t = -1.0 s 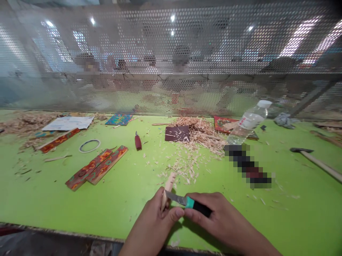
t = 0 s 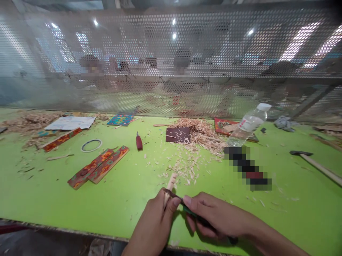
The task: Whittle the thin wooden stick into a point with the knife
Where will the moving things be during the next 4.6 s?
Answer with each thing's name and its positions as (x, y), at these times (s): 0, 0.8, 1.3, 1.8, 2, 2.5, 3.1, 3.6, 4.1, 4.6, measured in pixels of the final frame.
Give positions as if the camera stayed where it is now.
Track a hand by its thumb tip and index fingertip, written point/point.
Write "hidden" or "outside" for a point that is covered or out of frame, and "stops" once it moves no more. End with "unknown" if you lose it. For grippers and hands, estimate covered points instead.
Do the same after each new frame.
knife with black and teal handle: (192, 213) (193, 199) (191, 204) (189, 203) (188, 201) (189, 202) stops
left hand: (175, 196)/(174, 210) (179, 202)/(176, 204) (179, 200)/(177, 203) (175, 197)/(173, 206) (174, 194)/(172, 205) (179, 201)/(177, 201) (179, 200)/(177, 204) (180, 200)/(176, 205) (181, 201)/(176, 202) (177, 198)/(175, 206)
right hand: (182, 194)/(195, 233) (184, 207)/(197, 217) (179, 210)/(197, 220) (176, 208)/(190, 213) (176, 207)/(189, 209) (176, 209)/(190, 214) (177, 209)/(190, 214) (178, 210)/(191, 215) (178, 210)/(192, 216) (178, 205)/(198, 219)

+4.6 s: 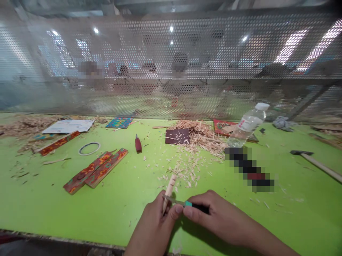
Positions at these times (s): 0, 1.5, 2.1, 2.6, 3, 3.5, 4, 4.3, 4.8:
thin wooden stick: (168, 193) (167, 194) (167, 194) (185, 210) (191, 205) (189, 180) (182, 174) stops
knife with black and teal handle: (192, 206) (209, 188) (202, 189) (210, 186) (209, 168) (214, 159) (210, 161) (203, 167) (201, 172)
left hand: (178, 201)/(176, 210) (173, 195)/(172, 190) (174, 195)/(175, 202) (188, 209)/(196, 200) (181, 169)/(174, 148) (204, 181)/(199, 185) (194, 174)/(192, 179) (193, 172)/(192, 180) (196, 173)/(187, 178)
right hand: (179, 209)/(200, 223) (196, 179)/(200, 191) (189, 185)/(197, 197) (189, 181)/(197, 190) (191, 166)/(202, 177) (202, 152)/(201, 166) (205, 158)/(203, 165) (197, 168)/(201, 176) (194, 175)/(203, 183)

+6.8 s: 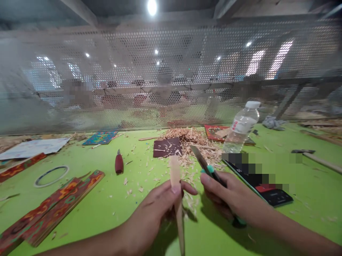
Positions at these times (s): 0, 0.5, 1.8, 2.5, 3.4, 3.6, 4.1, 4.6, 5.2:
thin wooden stick: (178, 199) (170, 177) (174, 175) (180, 178) (181, 177) (182, 176) (181, 177) (181, 181) (186, 178)
knife with black and teal handle: (215, 178) (203, 190) (218, 174) (226, 162) (202, 197) (202, 198) (202, 200) (203, 203) (207, 204)
left hand: (183, 186)/(194, 196) (178, 176)/(179, 173) (182, 181)/(184, 174) (180, 180)/(178, 188) (180, 186)/(175, 200) (181, 189)/(175, 202) (180, 188)/(177, 201) (182, 190)/(182, 204) (185, 188)/(179, 211)
right hand: (196, 175)/(211, 194) (191, 187)/(201, 205) (198, 168)/(200, 172) (206, 154)/(214, 163) (195, 202)/(202, 214) (195, 203)/(201, 216) (194, 204)/(201, 217) (193, 206)/(198, 221) (194, 208)/(196, 219)

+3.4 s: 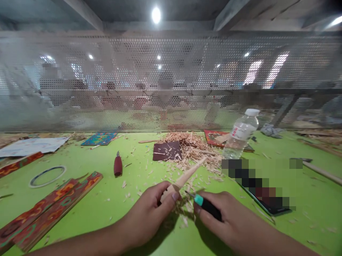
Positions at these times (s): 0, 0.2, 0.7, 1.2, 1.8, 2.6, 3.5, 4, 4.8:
thin wooden stick: (182, 181) (182, 180) (181, 182) (182, 185) (187, 183) (202, 186) (197, 186) (190, 184) (188, 182)
knife with black and teal handle: (203, 203) (202, 204) (202, 206) (203, 209) (207, 211) (214, 221) (213, 221) (210, 219) (209, 215)
left hand: (180, 191)/(174, 206) (181, 194)/(174, 207) (180, 193)/(177, 207) (182, 195)/(182, 209) (187, 193)/(179, 217) (199, 203)/(183, 229) (203, 208)/(192, 233) (182, 204)/(177, 224) (187, 198)/(180, 219)
right hand: (195, 208)/(202, 221) (195, 209)/(200, 223) (194, 210)/(201, 224) (193, 212)/(197, 228) (194, 215)/(196, 226) (188, 221)/(196, 229) (196, 232)/(208, 232) (197, 226)/(203, 236) (192, 215)/(197, 235)

